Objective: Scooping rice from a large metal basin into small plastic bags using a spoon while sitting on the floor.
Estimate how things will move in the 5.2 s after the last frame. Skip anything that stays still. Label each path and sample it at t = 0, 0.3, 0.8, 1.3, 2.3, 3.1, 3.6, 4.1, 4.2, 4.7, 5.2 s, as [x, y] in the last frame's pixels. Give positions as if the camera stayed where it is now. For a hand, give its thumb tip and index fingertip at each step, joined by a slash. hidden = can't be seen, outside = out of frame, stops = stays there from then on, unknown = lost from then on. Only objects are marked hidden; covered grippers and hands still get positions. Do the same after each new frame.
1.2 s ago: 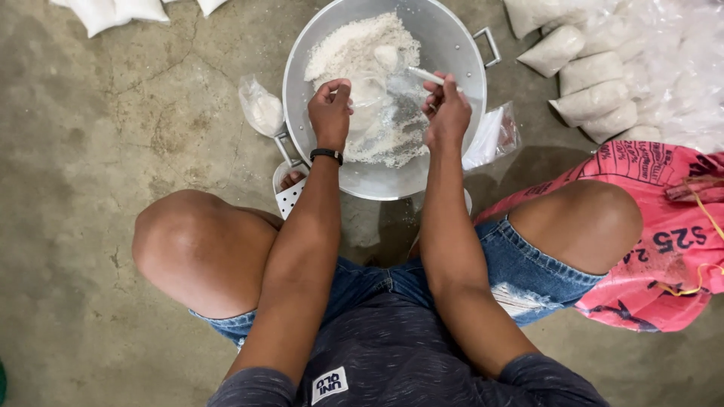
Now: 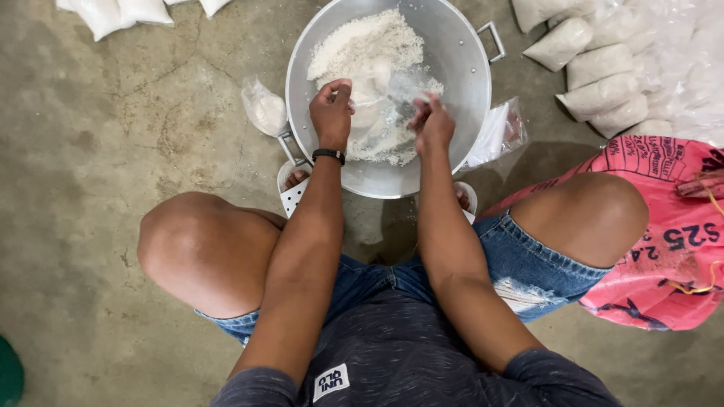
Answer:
metal spoon: [409, 99] [421, 66] [424, 93] [392, 105] [416, 93] [417, 65] [389, 82] [418, 99] [416, 108] [400, 127] [415, 61]
small clear plastic bag partly filled with rice: [365, 102] [368, 94] [369, 99] [368, 106] [367, 98] [367, 100] [363, 105] [356, 93] stops
left hand: [347, 85]/[348, 82] [349, 82]/[352, 81] [351, 83]/[353, 80] [357, 88]/[353, 82] [349, 84]/[351, 80] [350, 80]/[354, 78] [341, 79]/[346, 74] [331, 84]/[337, 82] [327, 85]/[334, 83] [329, 81]/[336, 75] [335, 78]/[342, 73]
right hand: [440, 96]/[428, 93] [449, 66]/[435, 66] [446, 96]/[438, 93] [422, 100]/[412, 99] [453, 92]/[445, 89] [452, 74]/[438, 76] [411, 87]/[403, 101] [441, 94]/[431, 92] [440, 100]/[428, 103] [418, 120]/[409, 125] [450, 71]/[438, 70]

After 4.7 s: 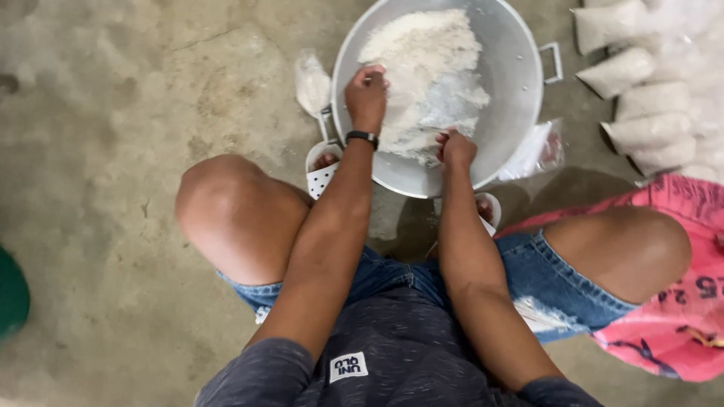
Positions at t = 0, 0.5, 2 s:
metal spoon: [436, 132] [469, 68] [425, 112]
left hand: [376, 75]/[383, 71] [383, 73]/[391, 69] [365, 67]/[367, 69]
right hand: [455, 128]/[445, 132] [503, 84]/[491, 80] [445, 115]/[433, 116]

